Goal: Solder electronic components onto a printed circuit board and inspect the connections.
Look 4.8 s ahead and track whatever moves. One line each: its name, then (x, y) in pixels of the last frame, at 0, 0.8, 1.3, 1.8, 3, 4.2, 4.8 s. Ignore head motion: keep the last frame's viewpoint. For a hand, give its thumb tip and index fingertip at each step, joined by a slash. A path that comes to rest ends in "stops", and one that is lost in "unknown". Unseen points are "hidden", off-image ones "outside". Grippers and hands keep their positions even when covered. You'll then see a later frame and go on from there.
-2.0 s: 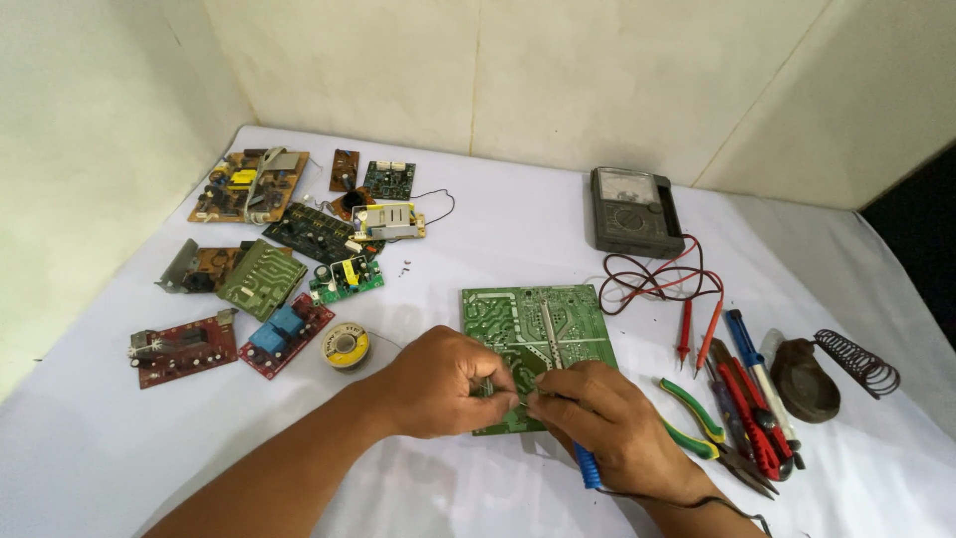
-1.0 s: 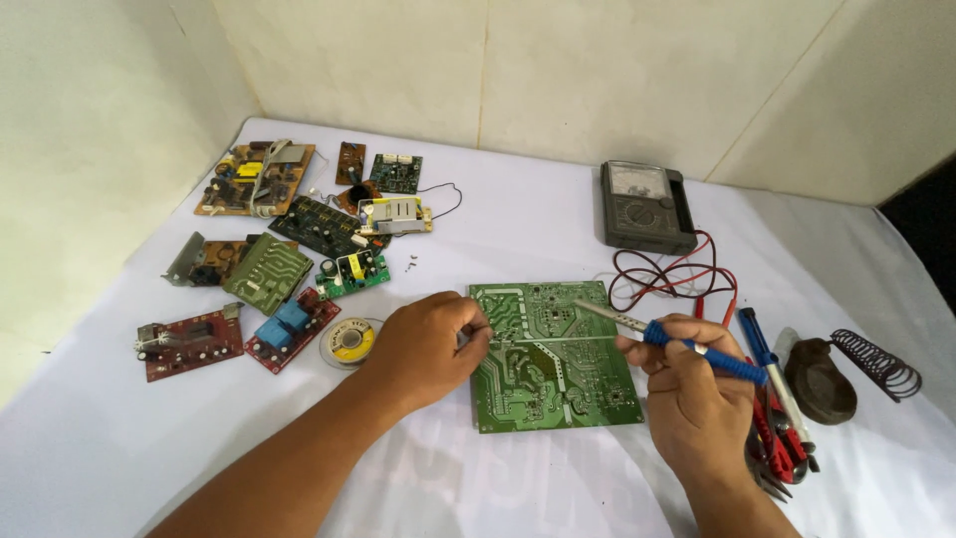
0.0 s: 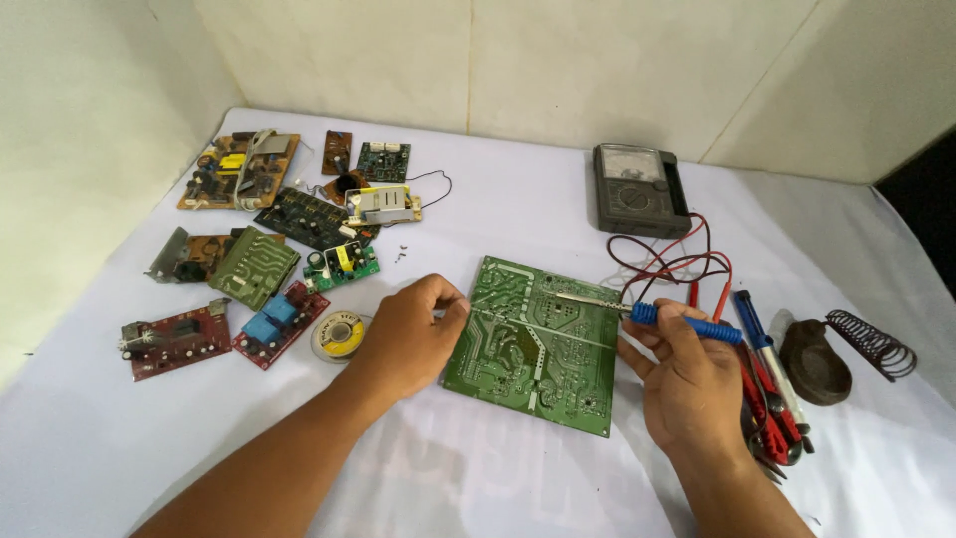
blue-handled soldering iron: (648, 314) (643, 325) (641, 336) (637, 327) (636, 335) stops
strand of solder wire: (469, 306) (504, 324) (497, 333) (497, 340) (515, 344) stops
left hand: (462, 302)/(464, 315) (498, 336)/(494, 341) (488, 342)/(476, 353) (490, 345)/(479, 356) (505, 345)/(497, 347) (507, 346)/(501, 349) (510, 348)/(506, 345)
right hand: (668, 309)/(661, 310) (668, 311)/(677, 327) (665, 323)/(666, 338) (658, 314)/(656, 326) stops

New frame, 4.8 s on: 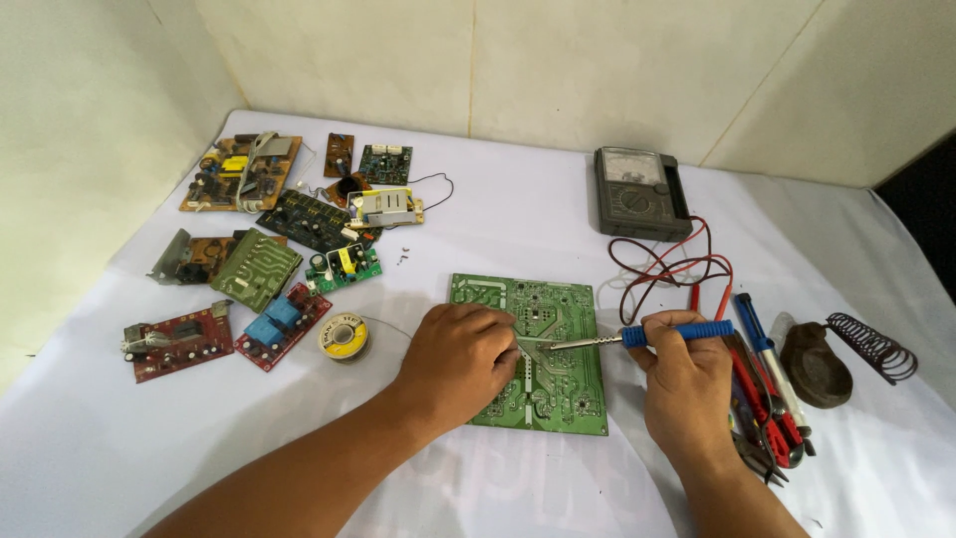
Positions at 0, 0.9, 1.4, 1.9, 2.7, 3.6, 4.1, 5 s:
left hand: (511, 348)/(507, 346) (507, 353)/(501, 356) (510, 356)/(506, 359) (503, 356)/(498, 363) (506, 356)/(502, 365) stops

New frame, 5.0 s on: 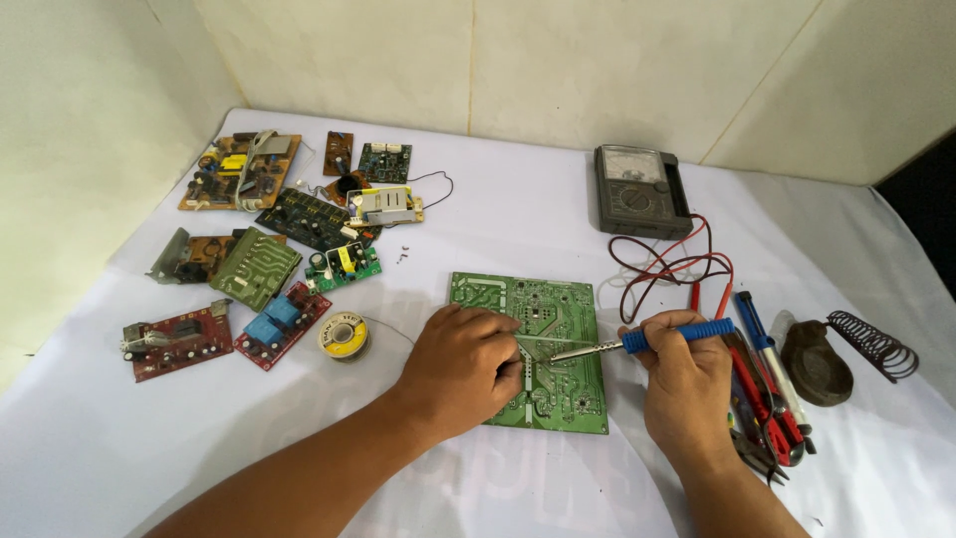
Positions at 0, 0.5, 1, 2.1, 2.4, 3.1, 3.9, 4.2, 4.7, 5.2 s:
large green circuit board: (527, 351) (527, 351) (527, 351) (527, 351) (527, 351) (527, 351) (527, 351) (521, 352) (518, 358) (515, 383)
blue-handled soldering iron: (636, 342) (639, 345) (637, 344) (638, 346) (637, 345) (635, 345) (683, 311) (641, 312) (659, 321) (652, 327)
strand of solder wire: (520, 354) (518, 358) (519, 358) (518, 361) (520, 361) (520, 362) (510, 335) (470, 284) (457, 290) (441, 300)
left hand: (509, 359)/(505, 367) (505, 366)/(500, 369) (506, 365)/(500, 370) (507, 374)/(499, 378) (508, 372)/(500, 377) (509, 374)/(501, 377) (508, 339)/(504, 340) (468, 291)/(472, 292) (453, 293)/(453, 296) (438, 309)/(428, 315)
right hand: (655, 326)/(650, 329) (660, 329)/(653, 334) (657, 327)/(650, 330) (660, 330)/(654, 332) (659, 327)/(654, 331) (656, 327)/(650, 334) (708, 301)/(705, 316) (668, 309)/(652, 304) (682, 307)/(672, 318) (679, 310)/(669, 333)

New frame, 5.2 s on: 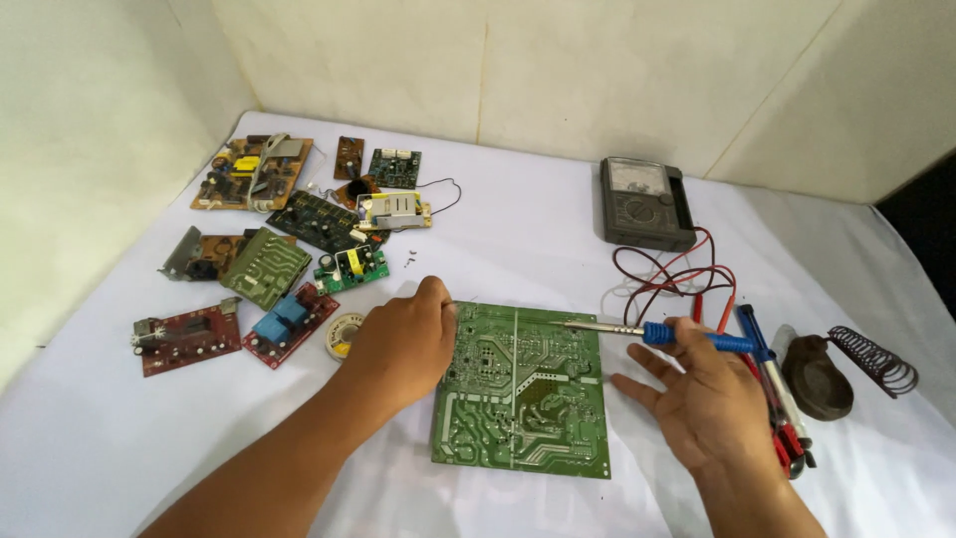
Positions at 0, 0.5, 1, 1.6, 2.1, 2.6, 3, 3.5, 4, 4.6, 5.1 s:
large green circuit board: (521, 386) (535, 365) (535, 364) (536, 373) stops
blue-handled soldering iron: (657, 333) (646, 323) (647, 327) (657, 331) (671, 336) (579, 383) (590, 372) (660, 351) (647, 335) (628, 341) (618, 340)
strand of solder wire: (451, 302) (458, 292) (476, 302) (474, 304) (512, 344) (530, 387) (531, 385) (490, 330) stops
left hand: (448, 310)/(438, 317) (450, 298)/(450, 310) (469, 306)/(467, 314) (467, 309)/(463, 308) (509, 350)/(501, 356) (526, 396)/(516, 401) (524, 390)/(510, 402) (486, 336)/(477, 339) (493, 339)/(490, 334) (491, 336)/(487, 335) (490, 338)/(483, 338)
right hand: (684, 318)/(674, 339) (677, 314)/(665, 321) (678, 320)/(669, 327) (693, 320)/(673, 332) (678, 345)/(666, 333) (534, 413)/(540, 391) (550, 398)/(555, 389) (665, 362)/(658, 358) (666, 334)/(652, 324) (642, 338)/(631, 329) (631, 337)/(619, 330)

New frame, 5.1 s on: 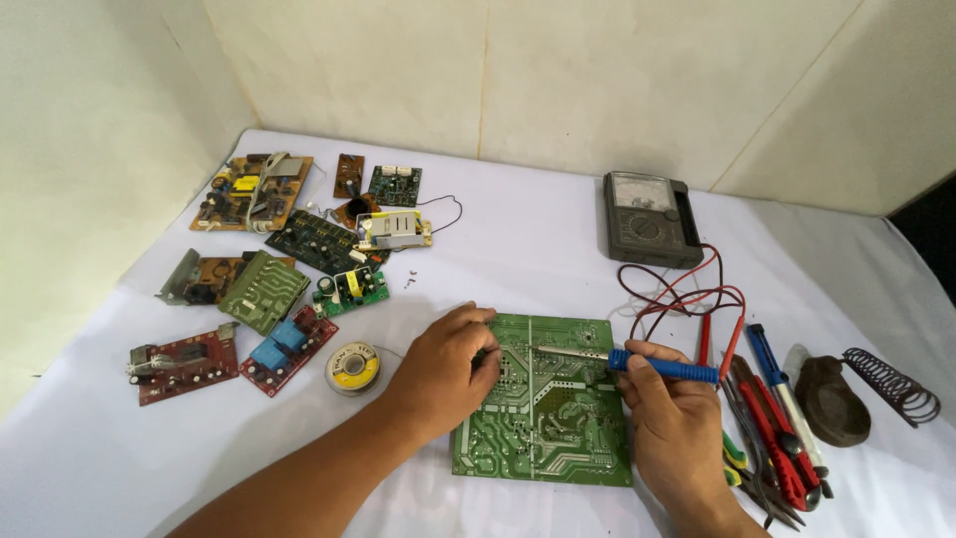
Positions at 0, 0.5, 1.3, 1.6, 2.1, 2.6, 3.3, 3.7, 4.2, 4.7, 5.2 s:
blue-handled soldering iron: (626, 360) (622, 361) (637, 361) (636, 361) (634, 361) (635, 361) (634, 359) (634, 359) (645, 360) stops
strand of solder wire: (500, 348) (506, 351) (510, 352) (511, 353) (512, 353) (514, 354) (514, 352) (515, 352) (520, 356) stops
left hand: (496, 357)/(488, 357) (502, 359)/(494, 358) (507, 363)/(499, 362) (506, 361)/(500, 359) (507, 362)/(499, 362) (510, 361)/(504, 360) (509, 359)/(501, 360) (510, 360)/(504, 357) (516, 361)/(504, 360) (521, 359)/(512, 363) (522, 359)/(516, 359)
right hand: (640, 357)/(627, 349) (637, 359)/(624, 352) (653, 356)/(638, 353) (652, 356)/(639, 350) (649, 355)/(637, 348) (649, 356)/(637, 350) (650, 355)/(636, 348) (648, 353)/(634, 349) (661, 355)/(651, 352) stops

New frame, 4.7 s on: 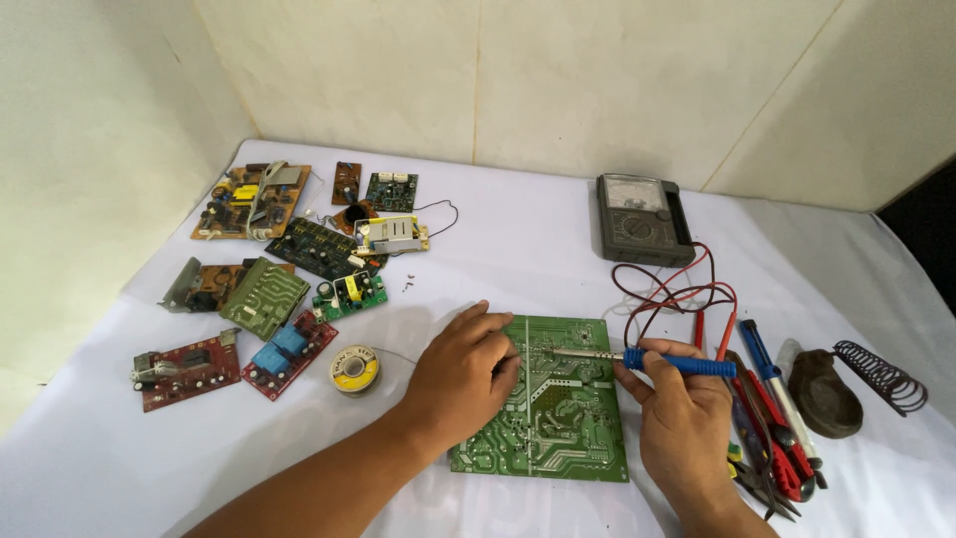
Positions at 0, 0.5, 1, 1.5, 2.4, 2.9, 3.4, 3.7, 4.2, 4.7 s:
left hand: (516, 360)/(507, 363) (517, 360)/(511, 359) (518, 360)/(510, 360) (519, 360)/(511, 358) (520, 357)/(513, 356) (522, 358)/(514, 361) (522, 359)/(517, 360) (519, 356)/(513, 359) (497, 363)/(489, 364) (496, 363)/(489, 368)

